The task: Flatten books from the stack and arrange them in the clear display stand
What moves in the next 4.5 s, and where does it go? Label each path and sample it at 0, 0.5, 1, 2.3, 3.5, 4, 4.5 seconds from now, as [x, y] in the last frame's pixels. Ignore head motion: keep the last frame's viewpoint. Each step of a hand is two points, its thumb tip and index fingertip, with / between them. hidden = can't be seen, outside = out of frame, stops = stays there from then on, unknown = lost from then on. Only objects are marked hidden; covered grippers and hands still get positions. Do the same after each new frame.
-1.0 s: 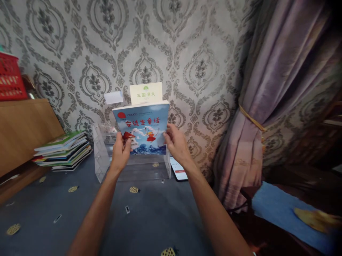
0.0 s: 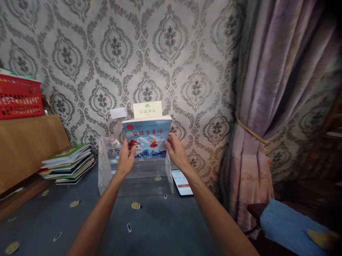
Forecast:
blue fairy tale book: [148, 140] [153, 129] [149, 113] [148, 117] [146, 118] [146, 119] [148, 121]
left hand: [136, 145]/[133, 144] [137, 133]/[135, 132] [134, 117]/[130, 115] unknown
right hand: [165, 141]/[162, 135] [168, 131]/[166, 126] [166, 116]/[164, 112] [163, 117]/[163, 114] [162, 118]/[159, 115] [163, 120]/[159, 117] [164, 123]/[161, 120]

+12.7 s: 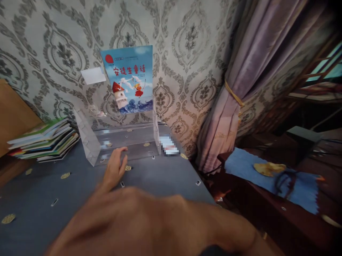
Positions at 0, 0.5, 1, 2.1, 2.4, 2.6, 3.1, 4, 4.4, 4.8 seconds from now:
green book with cartoon picture: [40, 130] [40, 130] [40, 130] [43, 129] [41, 129] [40, 130] [40, 133] [45, 139] [42, 146] [40, 154]
left hand: [125, 156]/[127, 149] [130, 169]/[134, 163] [117, 162]/[123, 161] [50, 134]/[45, 132] unknown

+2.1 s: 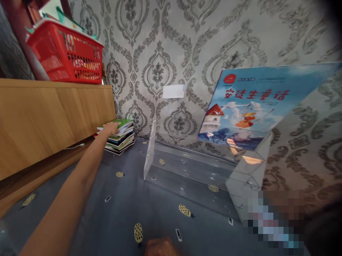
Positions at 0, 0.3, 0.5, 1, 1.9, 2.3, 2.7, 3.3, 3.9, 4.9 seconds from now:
green book with cartoon picture: [117, 124] [116, 125] [116, 125] [115, 127] [117, 134] [113, 140] [110, 146] [113, 133] [105, 132] [112, 194]

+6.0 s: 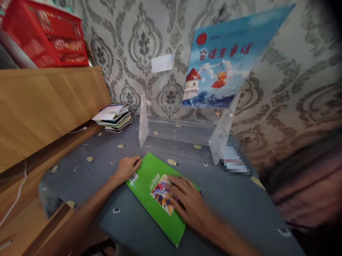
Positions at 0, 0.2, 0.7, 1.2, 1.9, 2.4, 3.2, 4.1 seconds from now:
green book with cartoon picture: [162, 193] [164, 194] [175, 217] [180, 220] [183, 204] stops
left hand: [139, 161]/[139, 164] [141, 161]/[141, 163] [174, 167]/[169, 167] [170, 165]/[170, 165] [168, 162]/[172, 163] [159, 161]/[165, 158] [167, 166]/[169, 163] [183, 183]/[187, 169]
right hand: [171, 195]/[164, 187] [175, 189]/[170, 180] [181, 187]/[182, 190] [178, 188]/[173, 175] [186, 178]/[184, 167] [161, 176]/[158, 166] [179, 177]/[176, 167] [208, 178]/[197, 167]

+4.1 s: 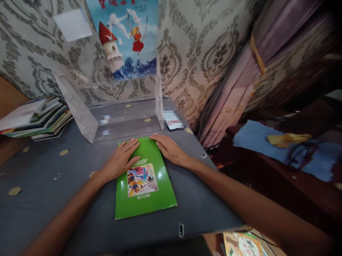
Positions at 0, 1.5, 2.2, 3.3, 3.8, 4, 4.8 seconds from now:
left hand: [139, 157]/[141, 144] [159, 199]/[171, 195] [132, 160]/[137, 156] [132, 159]/[137, 154] [134, 157]/[138, 151] [138, 152]/[142, 146] [145, 148]/[153, 144]
right hand: [157, 144]/[149, 138] [154, 147]/[147, 141] outside/[112, 234] [151, 174]/[142, 157] [157, 141]/[149, 135] [157, 140]/[151, 135] [163, 141]/[153, 133]

